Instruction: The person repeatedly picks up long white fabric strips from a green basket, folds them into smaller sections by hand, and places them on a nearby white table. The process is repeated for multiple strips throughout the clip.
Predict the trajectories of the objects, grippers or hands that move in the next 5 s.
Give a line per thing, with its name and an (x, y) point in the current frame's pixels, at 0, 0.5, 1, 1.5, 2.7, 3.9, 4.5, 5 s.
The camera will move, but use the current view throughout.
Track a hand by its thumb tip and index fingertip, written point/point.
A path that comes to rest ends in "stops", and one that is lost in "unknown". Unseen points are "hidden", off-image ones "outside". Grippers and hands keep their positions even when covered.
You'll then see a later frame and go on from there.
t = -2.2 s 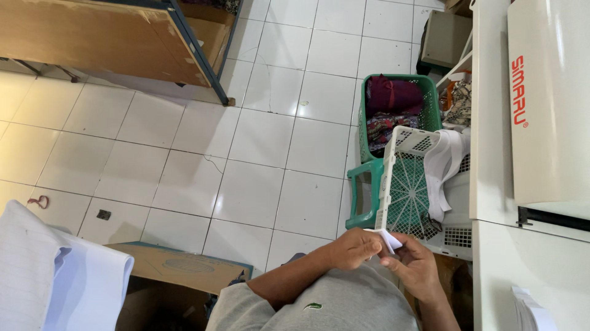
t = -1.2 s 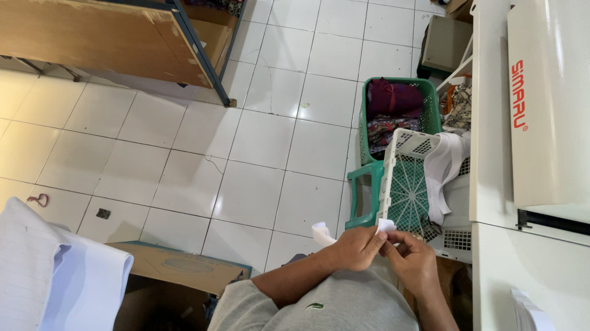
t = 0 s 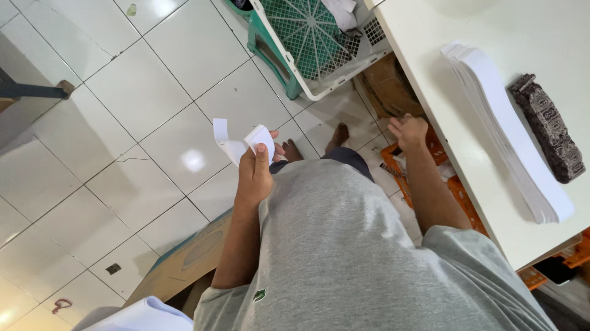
small bunch of long white fabric strips: (251, 144) (279, 141) (204, 160) (276, 137) (282, 150) (295, 152) (297, 175) (282, 137)
left hand: (258, 143)/(277, 135) (264, 133)/(281, 127) (72, 191)/(80, 169) (109, 208)/(100, 212) (291, 165)/(300, 175) (295, 172)/(307, 179) (294, 165)/(298, 167) (295, 154)/(287, 158)
right hand: (402, 117)/(406, 115) (289, 165)/(283, 143) (349, 152)/(348, 143) (382, 125)/(378, 122) (300, 157)/(295, 151) (308, 169)/(300, 158) (308, 158)/(300, 156) (302, 146)/(296, 147)

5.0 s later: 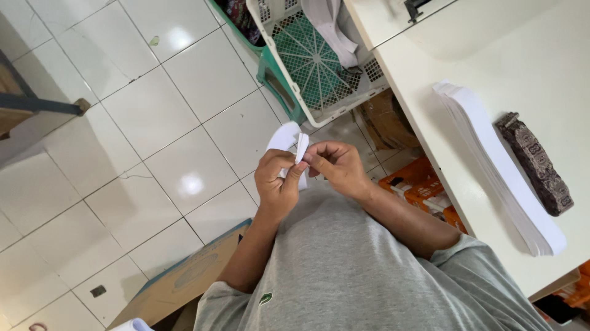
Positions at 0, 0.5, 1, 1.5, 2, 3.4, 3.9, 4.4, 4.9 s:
small bunch of long white fabric strips: (293, 145) (291, 139) (287, 145) (310, 158) (455, 169) (485, 123) stops
thick bundle of white fabric strips: (327, 23) (327, 23) (327, 23) (327, 23) (327, 23) (327, 23) (327, 23) outside (330, 4)
left hand: (304, 161)/(297, 165) (295, 152)/(290, 159) (278, 149)/(271, 155) (322, 158)/(314, 159) (372, 160)/(378, 142) (467, 98)/(456, 68) (341, 54)/(325, 55) outside/(316, 23) (345, 3)/(335, 17)
right hand: (310, 156)/(305, 157) (304, 155)/(306, 160) (361, 161)/(361, 160) (335, 172)/(334, 152) (568, 184)/(574, 185) (516, 120)/(518, 117) (398, 83)/(408, 81) (399, 92)/(411, 94) (407, 93)/(415, 95)

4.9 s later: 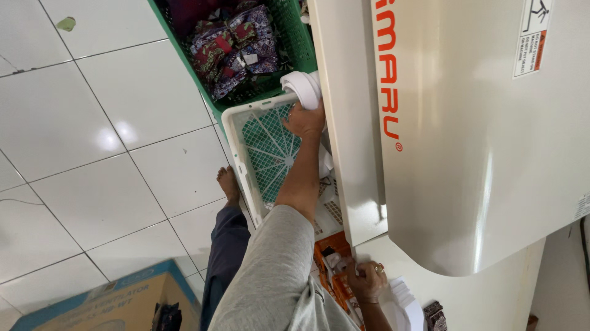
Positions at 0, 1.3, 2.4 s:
thick bundle of white fabric strips: (305, 90) (202, 216) outside
long white fabric strip: hidden (306, 145) (323, 84)
left hand: (325, 98)/(307, 102) (206, 248)/(187, 221) outside
right hand: (353, 259)/(359, 272) (303, 232)/(308, 231) (322, 89)/(345, 83)

